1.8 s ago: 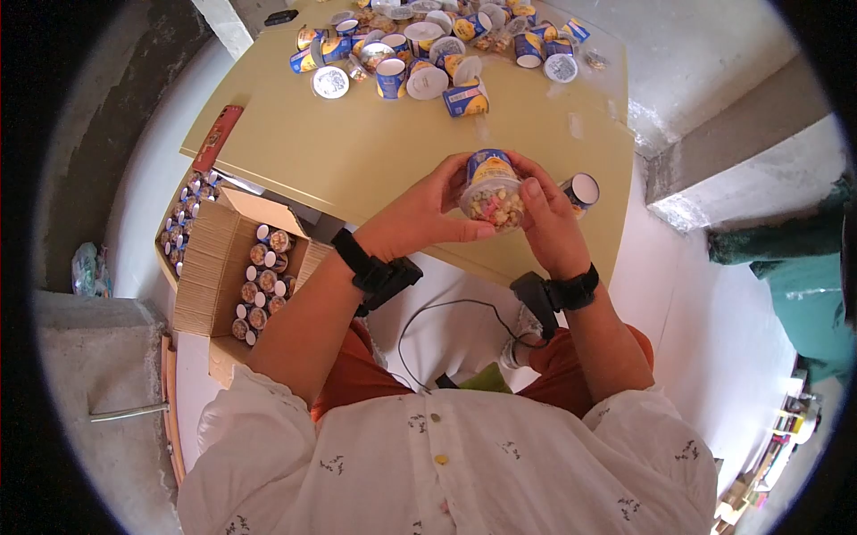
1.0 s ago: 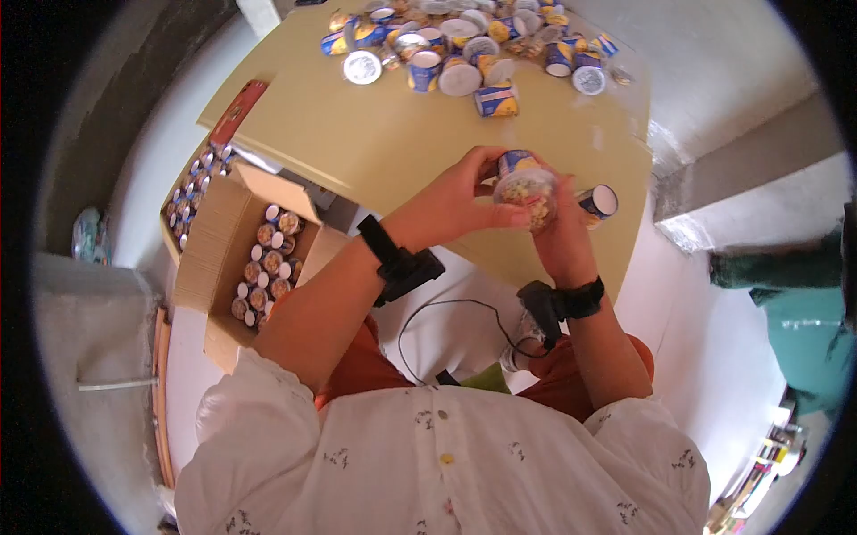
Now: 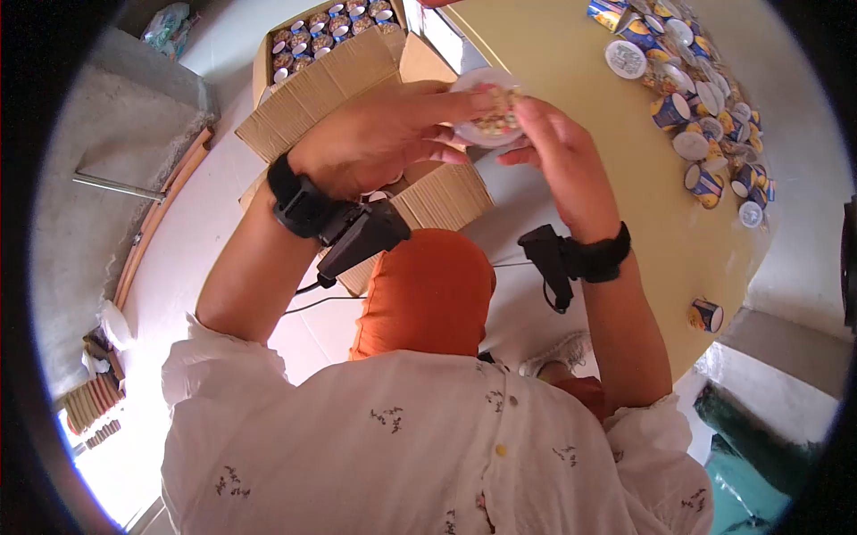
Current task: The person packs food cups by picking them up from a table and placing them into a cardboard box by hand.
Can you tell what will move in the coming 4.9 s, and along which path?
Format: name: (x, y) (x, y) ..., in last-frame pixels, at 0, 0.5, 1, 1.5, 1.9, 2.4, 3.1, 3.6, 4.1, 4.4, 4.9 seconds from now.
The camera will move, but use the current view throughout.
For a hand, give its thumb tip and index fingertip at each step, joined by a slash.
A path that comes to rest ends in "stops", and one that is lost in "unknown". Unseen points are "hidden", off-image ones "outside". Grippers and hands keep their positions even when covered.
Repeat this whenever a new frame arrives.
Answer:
blue snack cup with clear dome lid: (489, 110) (407, 123) (407, 148) (413, 157) stops
left hand: (475, 99)/(499, 110) (401, 121)/(414, 120) (402, 144)/(409, 148) (410, 154)/(414, 154) (426, 161)/(414, 166) (421, 163)/(420, 167) (398, 120)/(401, 125) outside unknown
right hand: (530, 100)/(500, 104) (420, 114)/(421, 120) (426, 99)/(427, 105) (433, 113)/(433, 115) (429, 111)/(428, 111) (432, 111)/(430, 111) (447, 102)/(444, 98) (742, 125)/(724, 93) unknown

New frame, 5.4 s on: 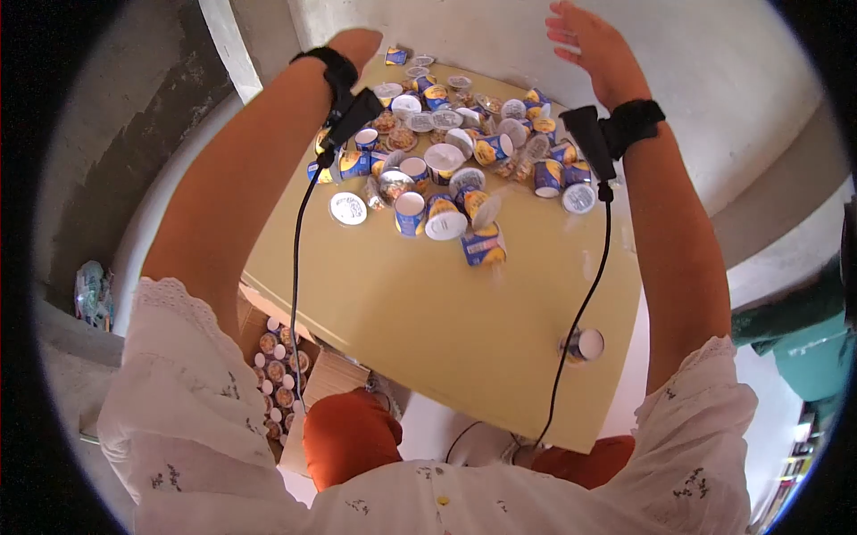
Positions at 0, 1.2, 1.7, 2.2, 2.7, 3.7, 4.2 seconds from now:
blue cup with white seal: (445, 159) (445, 159) (454, 169) (462, 178) (457, 182) (441, 300) (441, 303)
pile of blue cups and clear lids: (449, 154) (435, 170) (441, 184) (459, 194) (462, 186) stops
left hand: (349, 57)/(373, 37) (416, 142)/(400, 118) (433, 156)/(425, 115) (450, 177)/(453, 140) (434, 176)/(430, 167) (422, 276)/(428, 273) (426, 266)/(420, 262)
right hand: (564, 3)/(549, 8) (442, 122)/(453, 108) (459, 144)/(468, 134) (495, 162)/(501, 150) (462, 204)/(452, 169) (452, 309)/(458, 271) (540, 216)/(550, 221)

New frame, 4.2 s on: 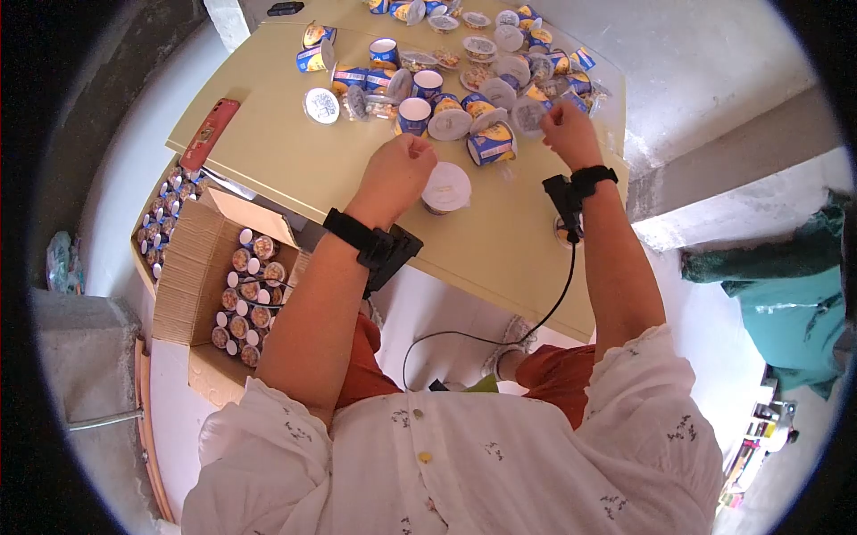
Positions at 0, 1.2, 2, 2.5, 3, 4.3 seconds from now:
clear dome lid of colorful snacks: hidden (421, 123) (422, 149) (450, 174) (452, 183) (446, 180)
left hand: (433, 149)/(424, 148) (416, 107)/(421, 107) (457, 170)/(428, 128) (462, 204)/(448, 149) (461, 215)/(452, 158) (461, 211)/(443, 162)
right hand: (543, 116)/(551, 123) (517, 170)/(518, 163) (463, 199)/(458, 186) (488, 193)/(483, 178) (473, 193)/(469, 173) (470, 190)/(458, 167)

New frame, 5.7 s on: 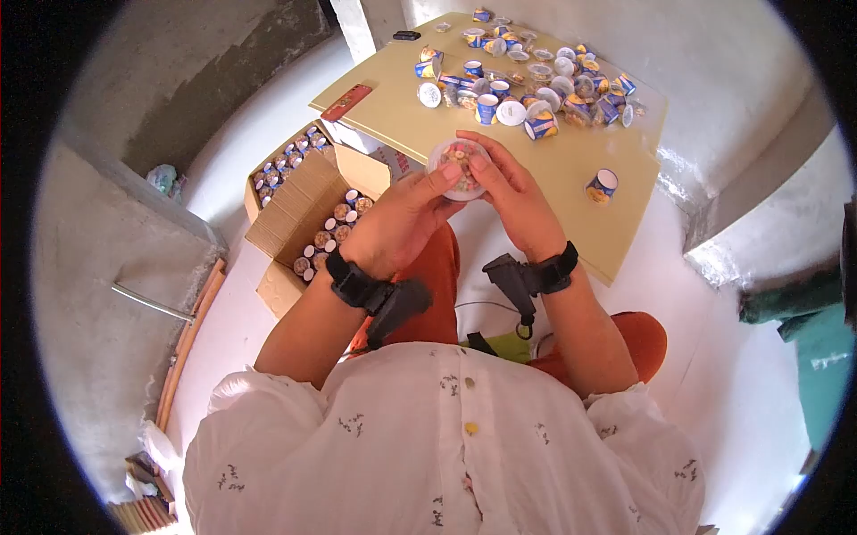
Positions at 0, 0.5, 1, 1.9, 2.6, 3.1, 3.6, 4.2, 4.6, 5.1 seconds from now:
blue cup with white seal: (459, 173) (391, 164) (327, 138) (324, 181) (336, 190) (353, 228) (367, 245) (367, 247) stops
clear dome lid of colorful snacks: (461, 169) (370, 159) (311, 132) (320, 163) (333, 183) (351, 224) (366, 242) (366, 245) stops
left hand: (453, 164)/(472, 156) (376, 157)/(405, 154) (316, 133)/(340, 131) (310, 173)/(326, 172) (330, 183)/(340, 187) (354, 223)/(357, 224) (368, 247)/(362, 252) (365, 243)/(367, 244) (362, 244)/(375, 242) (366, 249)/(371, 248)
right hand: (480, 154)/(464, 137) (410, 144)/(400, 140) (333, 123)/(334, 120) (327, 156)/(332, 162) (339, 195)/(333, 180) (346, 177)/(345, 173) (350, 179)/(349, 177) (354, 180)/(353, 178) stops

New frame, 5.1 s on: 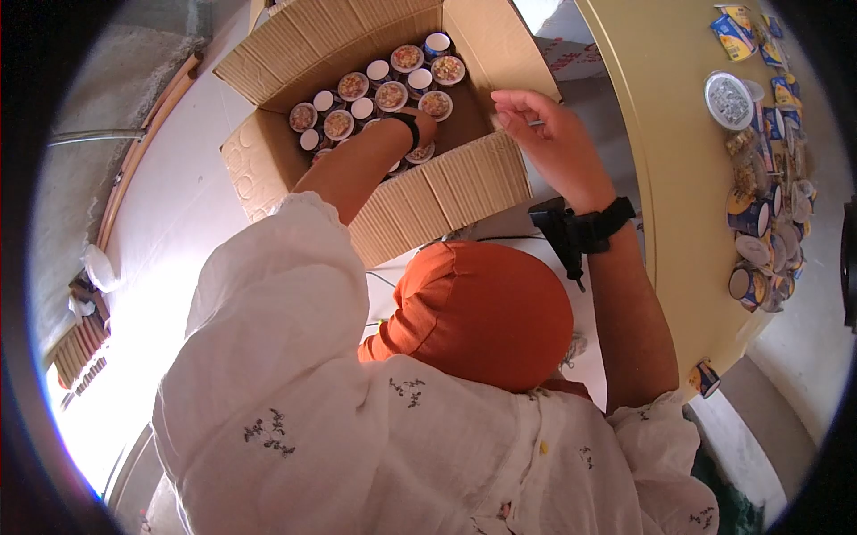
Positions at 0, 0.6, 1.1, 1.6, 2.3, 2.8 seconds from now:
left hand: (418, 141)/(425, 137) (447, 107)/(449, 100) (683, 146)/(672, 127) (790, 419)/(793, 383) (736, 344)/(744, 313) (741, 306)/(763, 302)
right hand: (504, 116)/(499, 99) (510, 111)/(503, 92) (706, 248)/(713, 214) (751, 393)/(763, 375) (763, 299)/(772, 299) (770, 321)/(769, 312)

